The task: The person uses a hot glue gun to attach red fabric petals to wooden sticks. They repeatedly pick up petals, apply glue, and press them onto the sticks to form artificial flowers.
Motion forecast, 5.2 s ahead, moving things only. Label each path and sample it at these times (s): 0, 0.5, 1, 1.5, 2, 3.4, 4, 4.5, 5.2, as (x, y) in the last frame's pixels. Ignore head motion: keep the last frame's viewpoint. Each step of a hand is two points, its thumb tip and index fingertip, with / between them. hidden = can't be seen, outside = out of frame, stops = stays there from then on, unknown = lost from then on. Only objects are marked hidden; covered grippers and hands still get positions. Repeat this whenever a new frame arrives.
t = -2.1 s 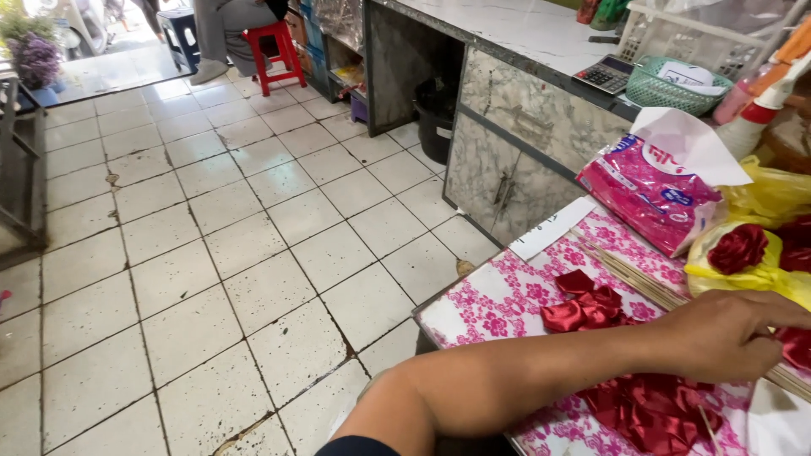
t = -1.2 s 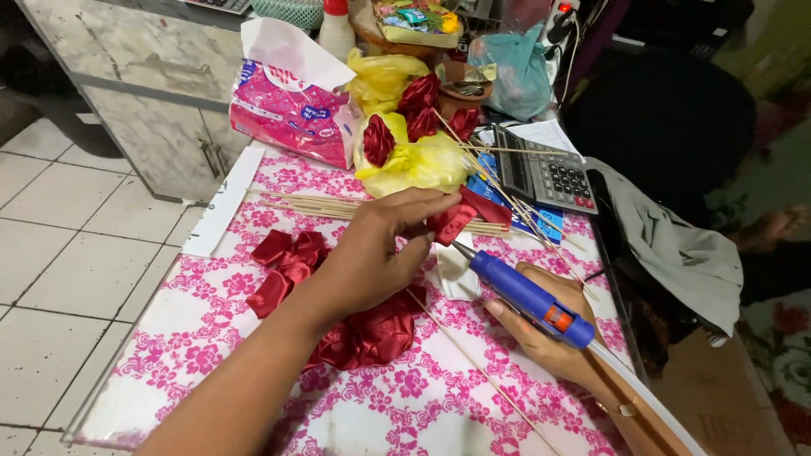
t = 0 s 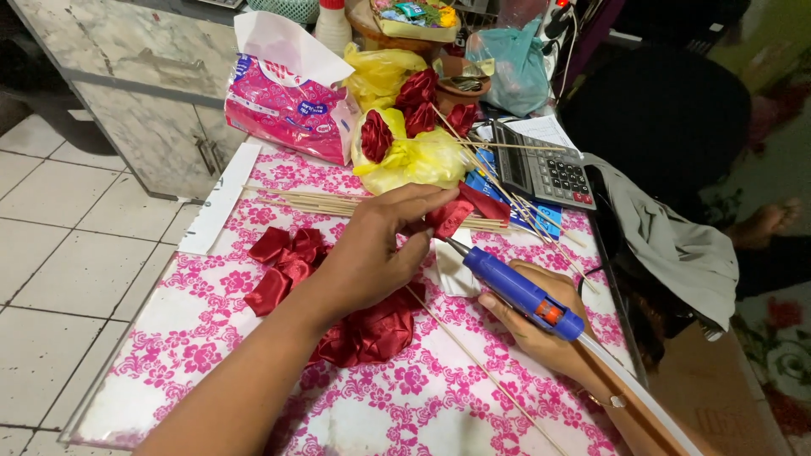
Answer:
blue hot glue gun: (521, 294) (529, 285) (520, 292) (521, 284) (520, 275) (526, 283) (517, 293) (515, 294) (535, 262)
left hand: (419, 237)/(460, 191) (418, 235)/(456, 188) (419, 237)/(459, 193) (422, 232)/(461, 191) (422, 231)/(445, 187) (421, 231)/(459, 192) (423, 237)/(463, 198) (423, 238)/(464, 198) (422, 219)/(459, 184)
right hand: (479, 301)/(486, 293) (485, 296)/(492, 283) (479, 299)/(488, 291) (485, 293)/(492, 276) (501, 294)/(511, 279) (489, 296)/(492, 279) (477, 306)/(481, 287) (478, 306)/(479, 286) (500, 277)/(505, 252)

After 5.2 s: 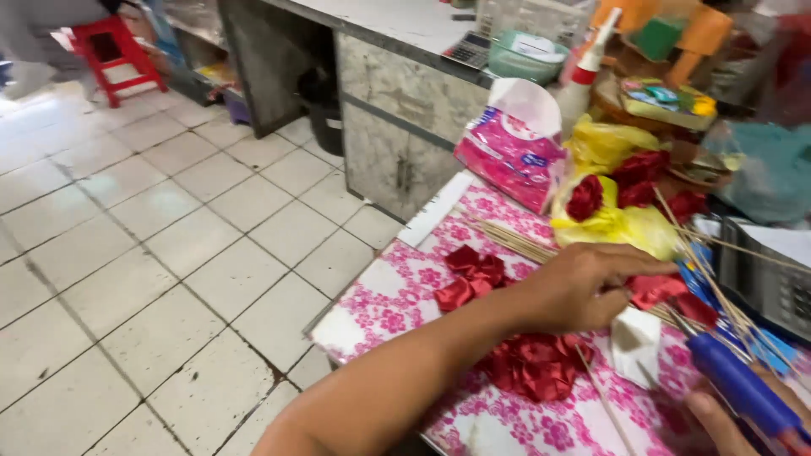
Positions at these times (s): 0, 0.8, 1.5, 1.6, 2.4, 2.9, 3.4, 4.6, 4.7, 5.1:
blue hot glue gun: (744, 386) (721, 409) (781, 400) (783, 397) (723, 408) (730, 400) (739, 400) (725, 408) stops
red satin petal: (655, 290) (680, 298) (670, 285) (670, 285) (680, 295) stops
left hand: (620, 289)/(678, 269) (622, 307)/(690, 280) (617, 295)/(676, 266) (618, 294)/(678, 266) (625, 304)/(686, 276) (625, 296)/(683, 267) (628, 301)/(690, 274) (621, 306)/(688, 277) stops
right hand: (688, 383)/(701, 359) (661, 393)/(681, 398) (712, 393)/(708, 381) (716, 392)/(704, 390) (663, 396)/(664, 394) (668, 386)/(676, 398) (677, 383)/(691, 410) (663, 389)/(667, 378) stops

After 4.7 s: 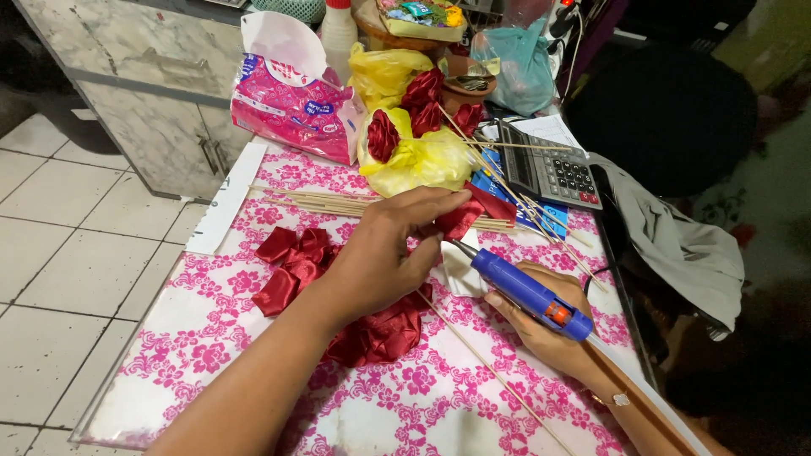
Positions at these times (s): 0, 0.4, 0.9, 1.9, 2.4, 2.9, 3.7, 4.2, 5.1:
blue hot glue gun: (531, 295) (529, 295) (527, 294) (611, 239) (652, 260) (605, 280) (582, 290) (630, 255) (591, 248)
red satin petal: (459, 219) (459, 219) (459, 218) (435, 210) (440, 252) (376, 248) (413, 265) stops
left hand: (431, 242)/(471, 193) (431, 241)/(472, 194) (431, 242)/(473, 195) (410, 232)/(436, 191) (413, 265)/(437, 228) (364, 289)/(388, 218) (394, 264)/(413, 248) (620, 382)/(632, 396) (603, 369)/(610, 388)
right hand: (486, 299)/(486, 287) (484, 299)/(487, 289) (483, 300)/(489, 289) (546, 251)/(536, 263) (574, 276)/(572, 298) (541, 290)/(545, 291) (529, 303)/(551, 278) (573, 263)/(609, 254) (553, 266)/(586, 272)

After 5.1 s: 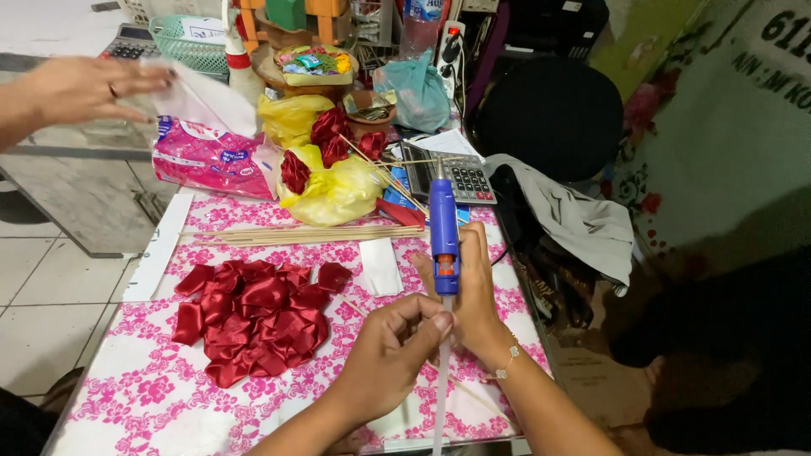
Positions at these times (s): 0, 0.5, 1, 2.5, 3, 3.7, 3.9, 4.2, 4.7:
blue hot glue gun: (444, 236) (485, 218) (482, 230) (287, 206) (283, 206) (334, 186) (369, 205) (462, 204) (535, 116)
thin wooden stick: (464, 388) (464, 388) (464, 388) (464, 388) (464, 388) (464, 388) (464, 388) (464, 388) (436, 381)
left hand: (448, 321)/(457, 334) (443, 294)/(438, 268) (462, 285)/(457, 249) (352, 260)/(318, 216) (348, 265)/(308, 213) (361, 252)/(357, 232) (388, 278)/(378, 261) (419, 300)/(406, 269) (403, 364)/(423, 373)
right hand: (418, 254)/(444, 254) (484, 234)/(442, 221) (471, 261)/(459, 272) (504, 189)/(493, 194) (510, 176)/(487, 189) (474, 216)/(464, 210) (418, 294)/(392, 245) (434, 219)/(411, 216) (546, 72)/(515, 81)

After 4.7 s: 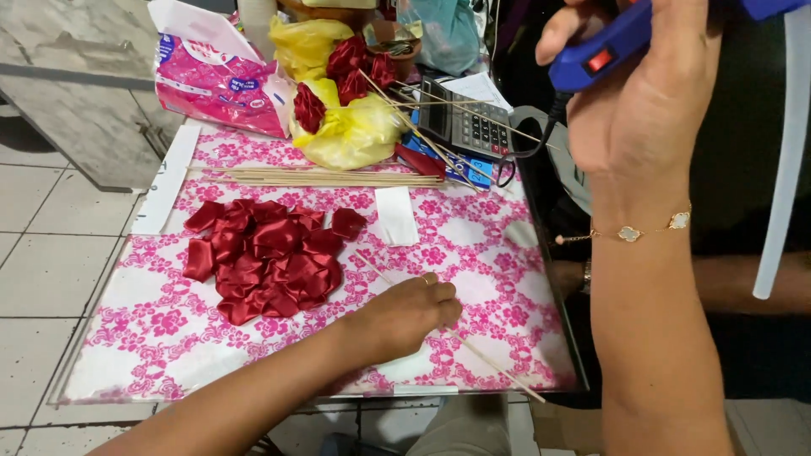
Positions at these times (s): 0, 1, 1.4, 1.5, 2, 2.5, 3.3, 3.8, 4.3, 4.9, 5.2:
blue hot glue gun: (634, 32) (647, 82) (491, 62) (441, 80) (381, 149) (387, 153) (411, 161) (332, 110) (429, 140) (527, 136) (489, 209)
red satin petal: (348, 223) hidden hidden hidden hidden hidden hidden hidden hidden (351, 201) (367, 179)
thin wooden stick: (454, 333) (464, 236) (425, 239) hidden hidden hidden (387, 222) stops
left hand: (420, 315)/(440, 325) (399, 223)/(427, 216) (387, 218)/(399, 193) (394, 209)/(395, 185) (386, 210)/(398, 204) (387, 214)/(397, 210) (395, 218)/(400, 220) (344, 178)/(355, 184) (384, 207)/(386, 199) (340, 206)/(333, 206) (352, 183)/(347, 189)
right hand: outside (657, 28)/(599, 44) (451, 85)/(428, 76) (413, 120)/(396, 108) (428, 240)/(409, 197) (533, 348)/(530, 317) (568, 332)/(567, 325) (499, 395)/(471, 365) (410, 171)/(395, 156) (488, 176)/(475, 156) (453, 231)/(454, 208)

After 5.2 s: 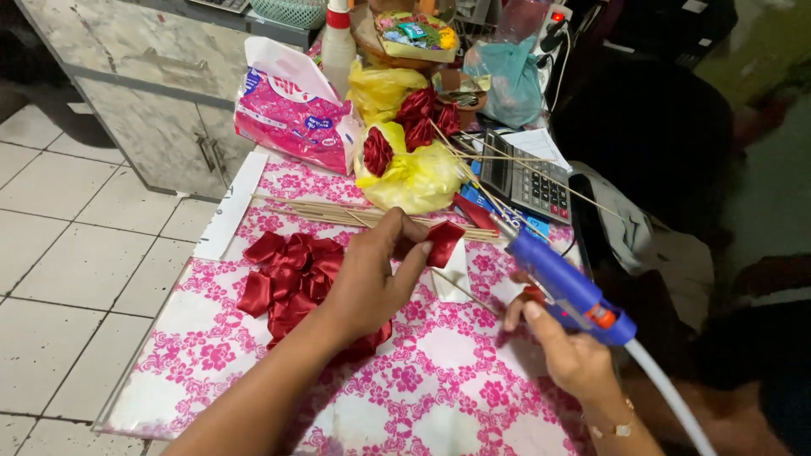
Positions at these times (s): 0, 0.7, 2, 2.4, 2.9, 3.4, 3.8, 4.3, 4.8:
blue hot glue gun: (568, 289) (513, 317) (510, 318) (511, 319) (518, 319) (514, 322) (522, 314) (514, 318) (513, 316)
red satin petal: (444, 242) (438, 224) (436, 225) (434, 226) stops
left hand: (428, 245)/(423, 251) (421, 244)/(438, 204) (422, 246)/(435, 204) (422, 244)/(434, 203) stops
right hand: (526, 307)/(527, 281) (487, 328)/(500, 309) (483, 327)/(493, 311) (482, 326)/(493, 309) (483, 324)/(483, 300) (483, 329)/(498, 307) (485, 318)/(490, 290) (483, 328)/(491, 311) (481, 322)/(483, 297)

